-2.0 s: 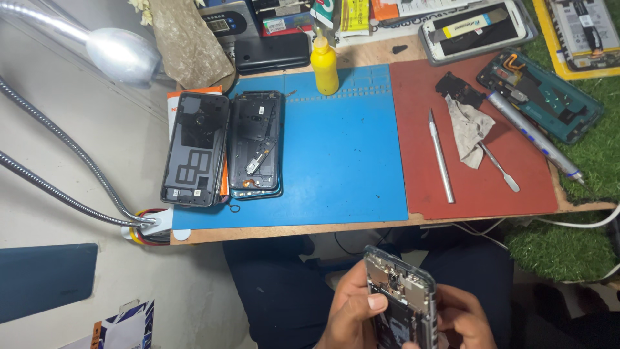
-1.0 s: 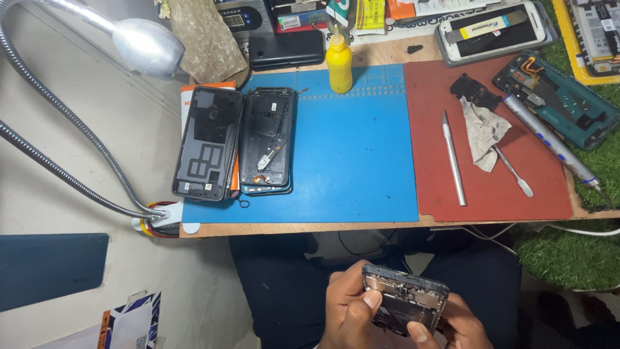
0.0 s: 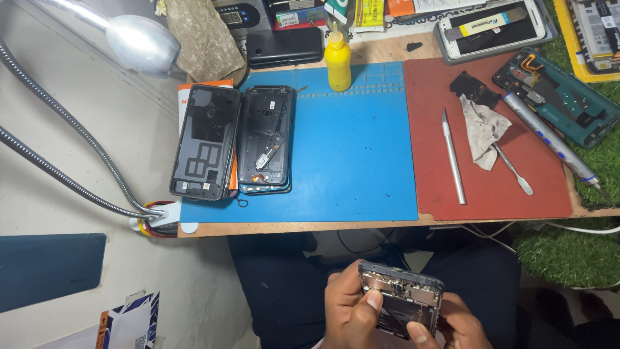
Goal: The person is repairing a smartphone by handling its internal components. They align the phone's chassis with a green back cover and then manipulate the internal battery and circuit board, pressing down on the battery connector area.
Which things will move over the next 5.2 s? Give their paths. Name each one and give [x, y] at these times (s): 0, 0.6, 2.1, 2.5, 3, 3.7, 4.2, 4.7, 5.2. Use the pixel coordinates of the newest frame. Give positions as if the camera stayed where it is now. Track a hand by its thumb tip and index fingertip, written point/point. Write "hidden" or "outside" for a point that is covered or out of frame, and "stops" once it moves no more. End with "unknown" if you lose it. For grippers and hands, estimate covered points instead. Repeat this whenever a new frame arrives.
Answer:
opened smartphone with exposed battery and black screen: [399, 303] [400, 303] [396, 295] [396, 297] [396, 299] [398, 296] [414, 293] [420, 292] [424, 293]
left hand: [377, 293]/[385, 294] [375, 289]/[392, 286] [356, 277]/[379, 276] [355, 277]/[375, 278] [354, 280]/[381, 274] [356, 284]/[387, 267] [363, 275]/[420, 250] [376, 278]/[425, 249] [378, 280]/[425, 248]
right hand: [416, 322]/[415, 298] [417, 320]/[417, 299] [414, 317]/[420, 303] [413, 319]/[417, 307] [412, 315]/[416, 304] [417, 312]/[420, 296] [438, 306]/[450, 279] [416, 292]/[422, 279] [423, 291]/[427, 279]

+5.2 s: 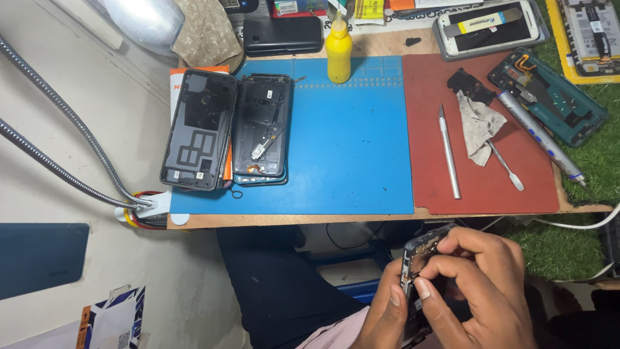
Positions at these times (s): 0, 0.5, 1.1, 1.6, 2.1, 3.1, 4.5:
opened smartphone with exposed battery and black screen: [422, 288] [421, 288] [428, 292] [427, 296] [422, 291] [433, 284] [437, 289]
left hand: [377, 274]/[423, 244] [368, 274]/[412, 239] [341, 276]/[381, 233] [366, 275]/[415, 244] [376, 273]/[428, 249] [401, 297]/[431, 266] [433, 316]/[439, 279]
right hand: [420, 286]/[425, 274] [419, 285]/[424, 273] [426, 295]/[435, 288] [431, 310]/[445, 302] [433, 326]/[442, 299] [430, 299]/[434, 290] [446, 293]/[449, 247]

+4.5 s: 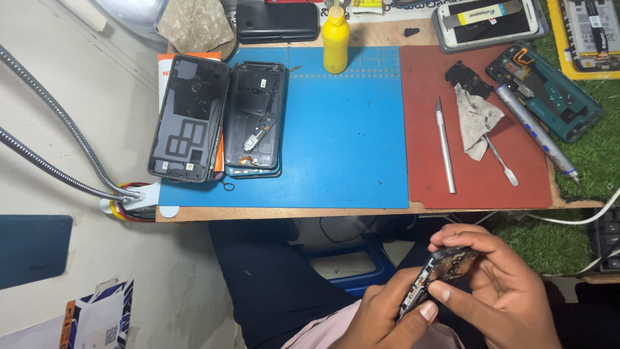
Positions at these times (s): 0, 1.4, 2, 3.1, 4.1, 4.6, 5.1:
opened smartphone with exposed battery and black screen: [432, 283] [434, 286] [439, 291] [418, 304] [424, 325] [433, 315] [430, 313]
left hand: [428, 310]/[434, 273] [425, 313]/[433, 275] [429, 316]/[437, 279] [381, 301]/[399, 286] [419, 303]/[414, 303] [402, 294]/[404, 297] [395, 295]/[403, 295]
right hand: [441, 287]/[445, 241] [440, 292]/[450, 247] [443, 294]/[456, 255] [415, 316]/[418, 285] [438, 306]/[440, 308] [424, 305]/[426, 303] [428, 304]/[420, 307]

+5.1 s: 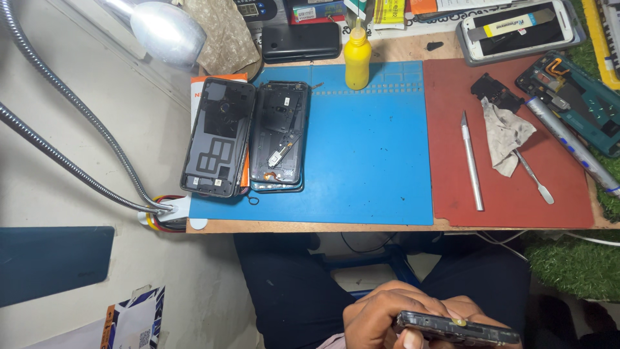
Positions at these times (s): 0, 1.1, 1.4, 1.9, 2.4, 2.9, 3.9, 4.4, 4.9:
opened smartphone with exposed battery and black screen: [457, 334] [454, 333] [452, 335] [440, 314] [424, 296] [419, 296] [392, 285] [404, 288] [413, 293]
left hand: [420, 315]/[429, 315] [413, 314]/[423, 315] [412, 317]/[423, 316] [403, 305]/[420, 295] [399, 278]/[413, 272] [392, 273]/[405, 275] [370, 244]/[408, 230] [384, 252]/[406, 243] [408, 263]/[403, 241]
right hand: [455, 322]/[446, 325] [444, 330]/[438, 319] [443, 330]/[438, 315] [439, 319]/[445, 299] [434, 310]/[441, 286] [427, 309]/[439, 280] [410, 296]/[412, 268] [422, 304]/[424, 292] [441, 307]/[441, 296]

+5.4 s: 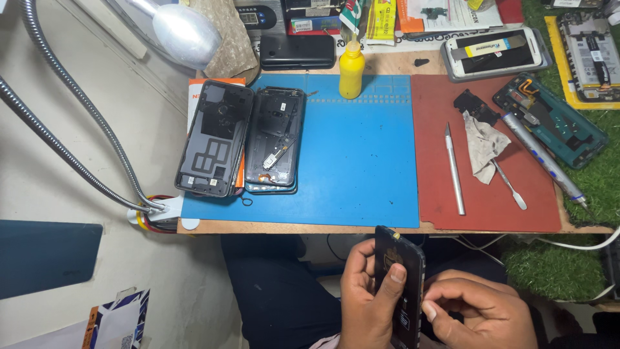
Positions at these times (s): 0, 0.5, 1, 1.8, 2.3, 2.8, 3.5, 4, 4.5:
opened smartphone with exposed battery and black screen: [403, 293] [405, 294] [408, 295] [410, 295] [398, 283] [398, 298] [393, 294] [395, 301] [398, 306]
left hand: [401, 265]/[392, 244] [405, 266]/[396, 246] [406, 268]/[397, 246] [409, 270]/[400, 249] [391, 265]/[389, 244] [372, 273]/[395, 259] [375, 267]/[383, 247] [381, 276]/[388, 258] [387, 282]/[390, 264]
right hand: [428, 307]/[430, 299] [431, 312]/[434, 303] [433, 313]/[437, 306] [436, 316]/[438, 307] [407, 317]/[428, 292] [421, 312]/[436, 294] [412, 308]/[425, 289] [434, 315]/[428, 303] [432, 323]/[433, 311]

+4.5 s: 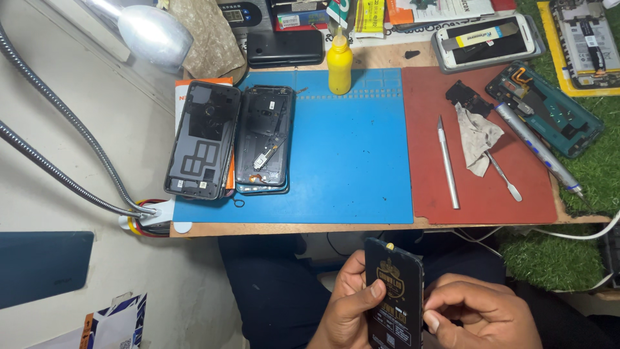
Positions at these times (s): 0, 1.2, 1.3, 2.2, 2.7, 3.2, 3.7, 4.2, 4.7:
right hand: [430, 318]/[431, 306] [435, 327]/[438, 319] stops

